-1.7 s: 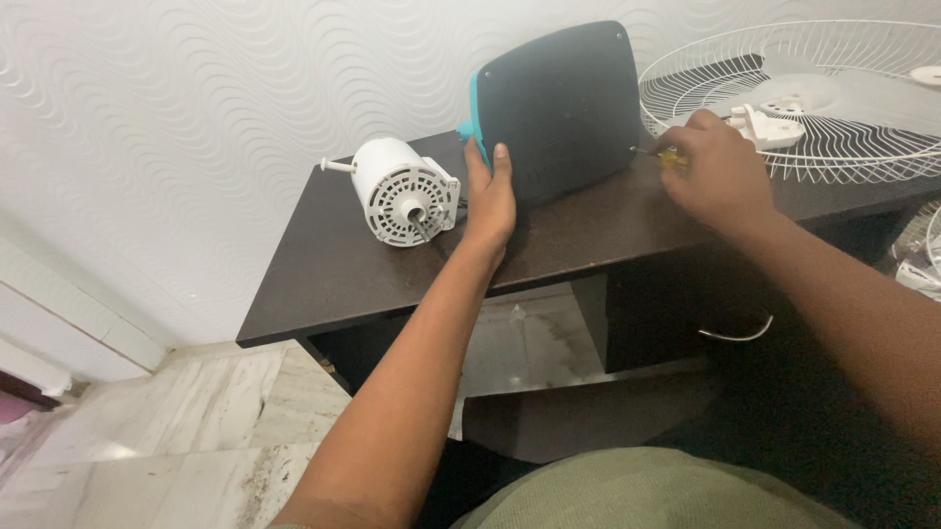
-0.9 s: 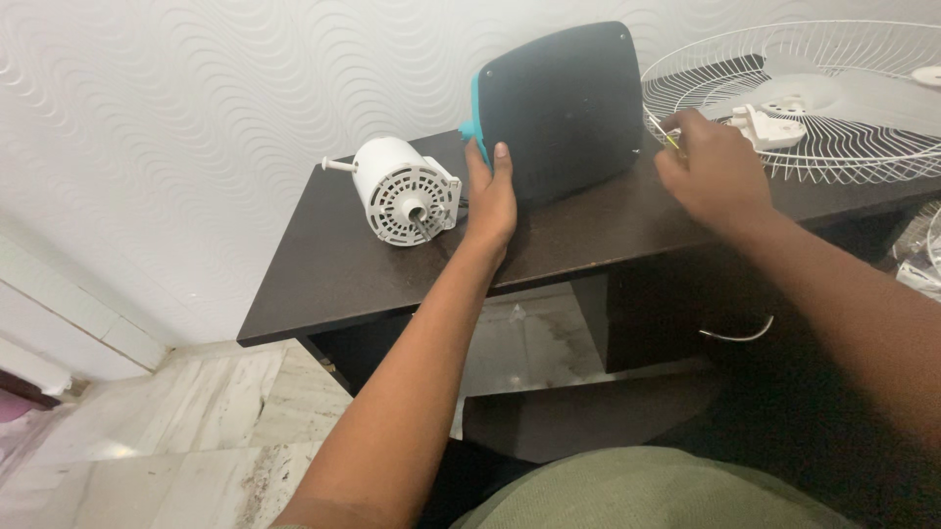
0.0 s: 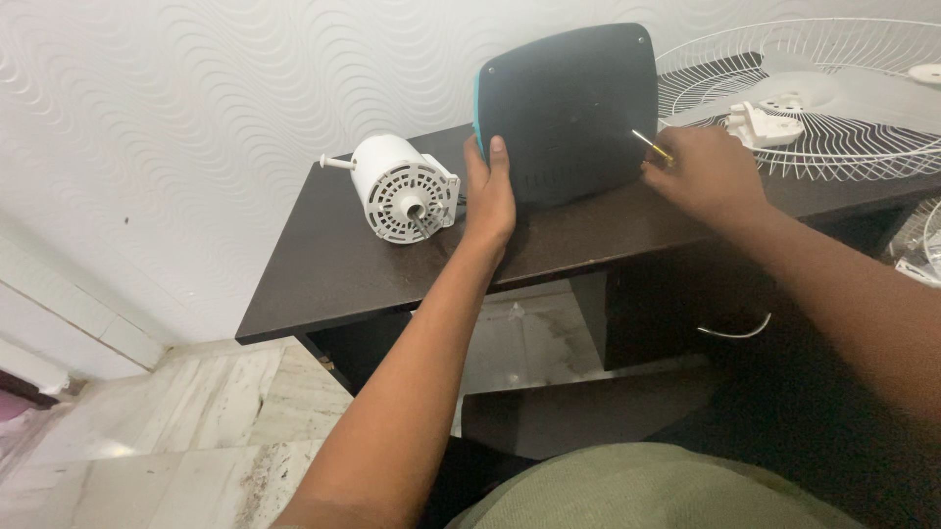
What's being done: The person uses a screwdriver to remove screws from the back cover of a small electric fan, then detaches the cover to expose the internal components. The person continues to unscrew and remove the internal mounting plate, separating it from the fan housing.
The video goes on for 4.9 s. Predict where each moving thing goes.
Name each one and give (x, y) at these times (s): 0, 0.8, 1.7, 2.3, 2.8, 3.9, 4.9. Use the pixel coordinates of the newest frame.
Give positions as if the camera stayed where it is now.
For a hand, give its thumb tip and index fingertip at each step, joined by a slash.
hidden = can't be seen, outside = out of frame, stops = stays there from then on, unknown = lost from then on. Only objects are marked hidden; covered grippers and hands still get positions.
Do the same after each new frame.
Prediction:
black and turquoise fan base: (566, 115) (568, 112) (566, 109) (561, 101) (557, 101) stops
yellow-handled screwdriver: (660, 151) (663, 152) (669, 141) (664, 149) (659, 151) (703, 89) (687, 114)
left hand: (496, 138)/(476, 133) (496, 138)/(484, 130) (517, 132)/(453, 100) (527, 146)/(466, 104) (519, 146)/(466, 107) (504, 139)/(459, 104) (504, 138)/(461, 103)
right hand: (647, 171)/(662, 161) (644, 167)/(665, 157) (655, 157)/(666, 142) (656, 168)/(667, 159) (661, 165)/(668, 160) (704, 115)/(702, 103) (698, 127)/(694, 109)

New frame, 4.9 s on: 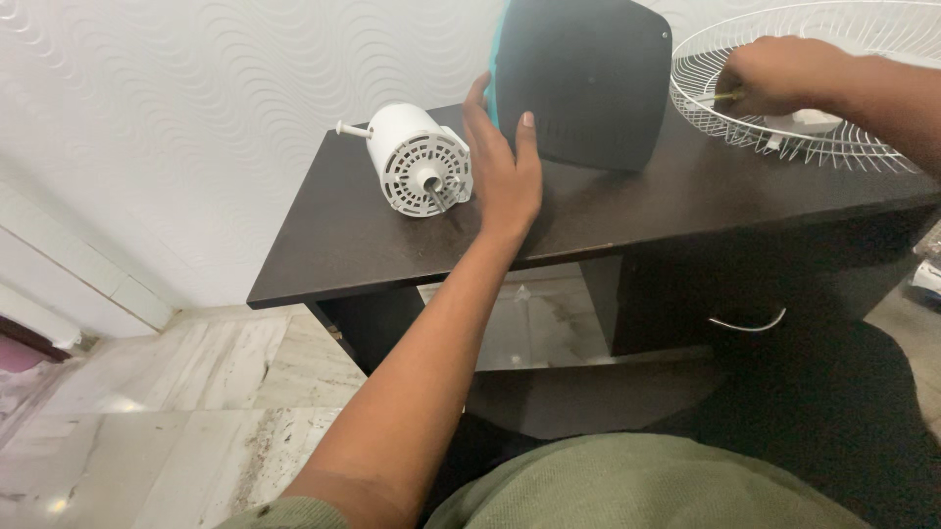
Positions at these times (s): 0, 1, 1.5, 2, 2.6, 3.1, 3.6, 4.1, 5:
black and turquoise fan base: (581, 81) (557, 71) (548, 75) (547, 87) stops
yellow-handled screwdriver: (720, 97) (654, 130) (653, 129) (677, 136) (673, 131) (668, 135) (665, 140) (660, 135) (660, 133)
small silver screw: (665, 34) (665, 34) (665, 34) (623, 129) (625, 126) (625, 130) stops
left hand: (527, 115)/(483, 75) (558, 64)/(476, 22) (528, 94)/(475, 85) (550, 101)/(508, 102) (556, 105)/(512, 101) (566, 110)/(511, 100) stops
right hand: (731, 112)/(728, 92) (620, 147)/(628, 118) (660, 134)/(661, 118) (665, 139)/(665, 127) (658, 134)/(656, 127) (652, 136)/(663, 130) (651, 143)/(656, 135) (650, 134)/(662, 131) (647, 136)/(666, 129)

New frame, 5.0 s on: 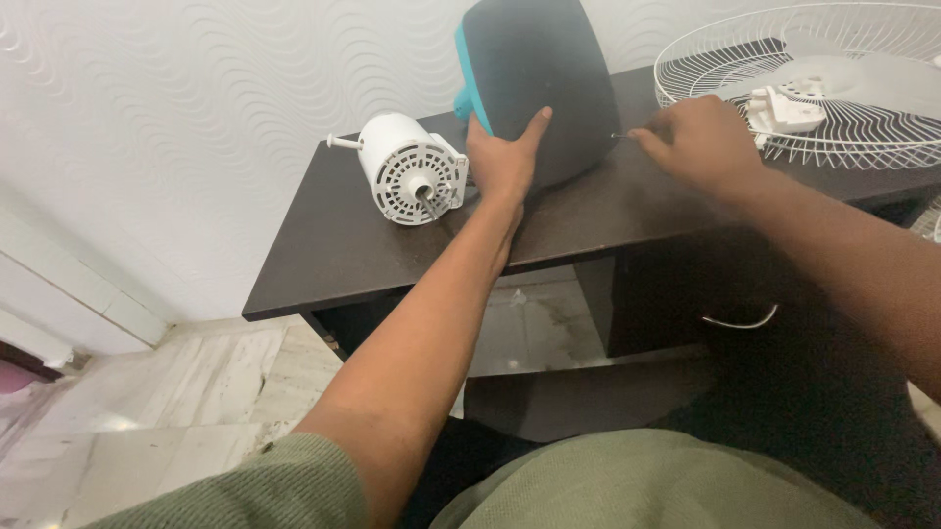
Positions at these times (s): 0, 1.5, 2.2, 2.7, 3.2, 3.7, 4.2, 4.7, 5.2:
yellow-handled screwdriver: (644, 135) (651, 139) (653, 135) (661, 141) stops

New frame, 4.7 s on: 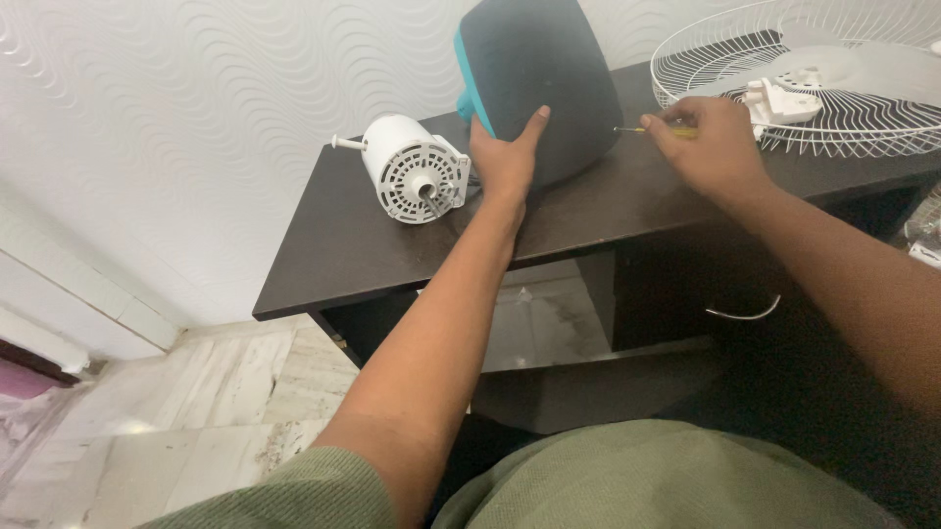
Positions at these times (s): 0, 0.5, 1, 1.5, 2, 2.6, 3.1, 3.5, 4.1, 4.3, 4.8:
black and turquoise fan base: (538, 87) (539, 86) (537, 85) (536, 83) (538, 80) (535, 81) (538, 80) (540, 81) (562, 82) stops
yellow-handled screwdriver: (663, 131) (666, 130) (663, 129) (667, 129) (669, 128) (663, 126) (665, 129) (663, 112) (657, 124) (655, 127) (651, 130)
small silver screw: (615, 129) (617, 130) (617, 128) (616, 128) (618, 128) (614, 127) (617, 128) (617, 127) (633, 161) stops
left hand: (545, 112)/(506, 101) (546, 111)/(508, 101) (546, 113)/(506, 103) (543, 110)/(505, 98) (545, 107)/(505, 97) (542, 110)/(505, 100) (545, 107)/(507, 98) (543, 107)/(509, 99) (523, 94)/(523, 94) stops
right hand: (647, 128)/(658, 121) (649, 124)/(663, 124) (652, 129)/(658, 126) (652, 134)/(653, 126) (654, 136)/(658, 127) (654, 129)/(658, 126) (652, 134)/(656, 128) (659, 113)/(670, 116) (637, 154)/(659, 149) (635, 153)/(655, 145) (642, 157)/(648, 146)

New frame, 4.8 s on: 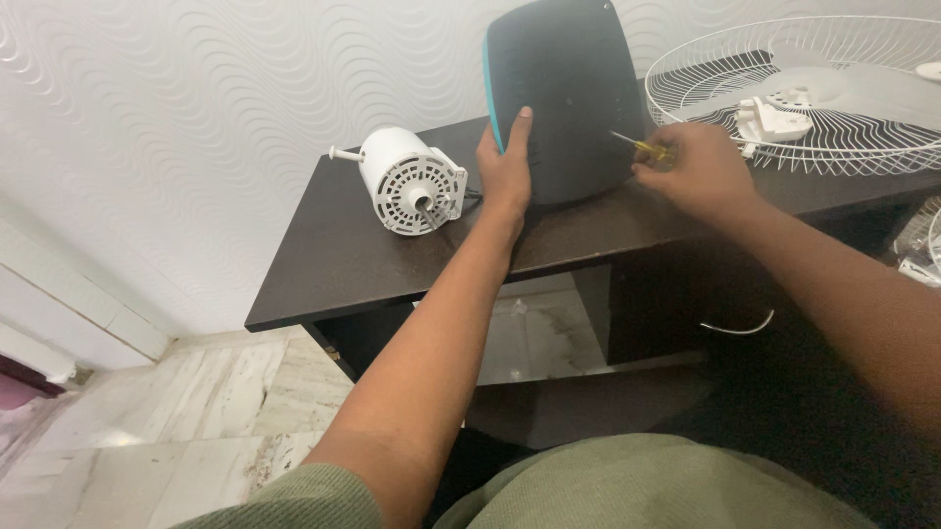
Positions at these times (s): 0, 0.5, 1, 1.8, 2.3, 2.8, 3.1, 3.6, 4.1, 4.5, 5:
yellow-handled screwdriver: (647, 147) (641, 154) (644, 151) (671, 128) (729, 62) (690, 98) (689, 105) (690, 103) (674, 22) (626, 18) (610, 90)
left hand: (525, 108)/(526, 108) (526, 109)/(525, 108) (525, 108)/(527, 111) (524, 110)/(517, 117) (524, 109)/(522, 112) (522, 106)/(515, 106) (525, 107)/(514, 106) (525, 106)/(515, 109) (546, 130)/(465, 75) (528, 126)/(462, 61) (528, 126)/(451, 107)
right hand: (639, 173)/(645, 162) (631, 170)/(644, 158) (642, 164)/(640, 150) (651, 144)/(652, 134) (716, 99)/(719, 86) (703, 123)/(701, 106) (706, 126)/(700, 105) (708, 125)/(698, 100) (642, 45)/(666, 3) (597, 86)/outside (587, 109)/(634, 45)

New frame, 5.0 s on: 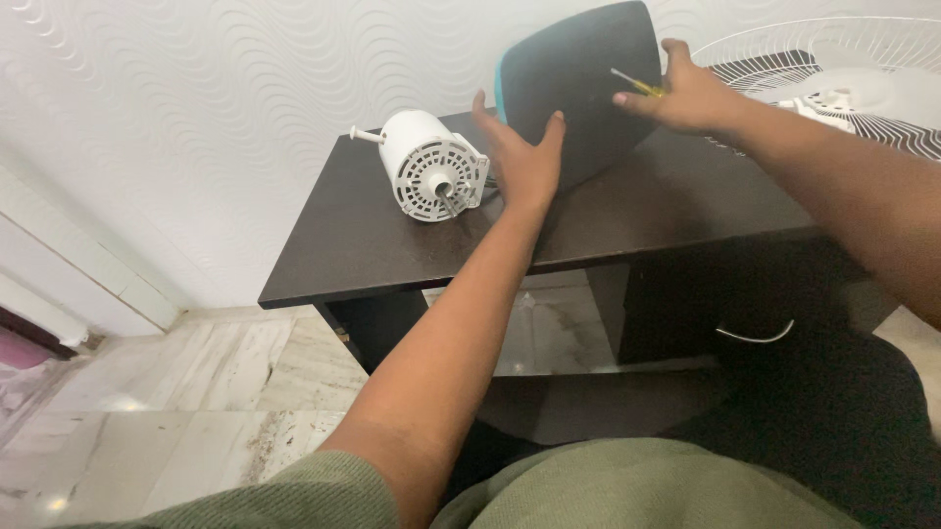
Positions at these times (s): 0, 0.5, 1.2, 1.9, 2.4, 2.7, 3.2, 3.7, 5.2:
black and turquoise fan base: (576, 96) (594, 87) (585, 68) stops
yellow-handled screwdriver: (644, 87) (656, 117) (647, 128) (622, 166) (621, 166) (623, 172) stops
small silver screw: outside outside outside (589, 163) stops
left hand: (558, 120)/(480, 96) (582, 130)/(505, 97) (598, 131)/(559, 123) (594, 94)/(566, 92) (595, 99)/(554, 100) (592, 101)/(554, 96) (592, 106)/(550, 110) (596, 103)/(552, 102) (594, 104)/(554, 103)
right hand: (618, 105)/(672, 41) (634, 124)/(689, 79) (651, 139)/(665, 121) (630, 161)/(623, 157) (632, 164)/(625, 159) (616, 173)/(635, 177) (609, 187)/(620, 174) (617, 176)/(637, 179) (614, 186)/(615, 168)

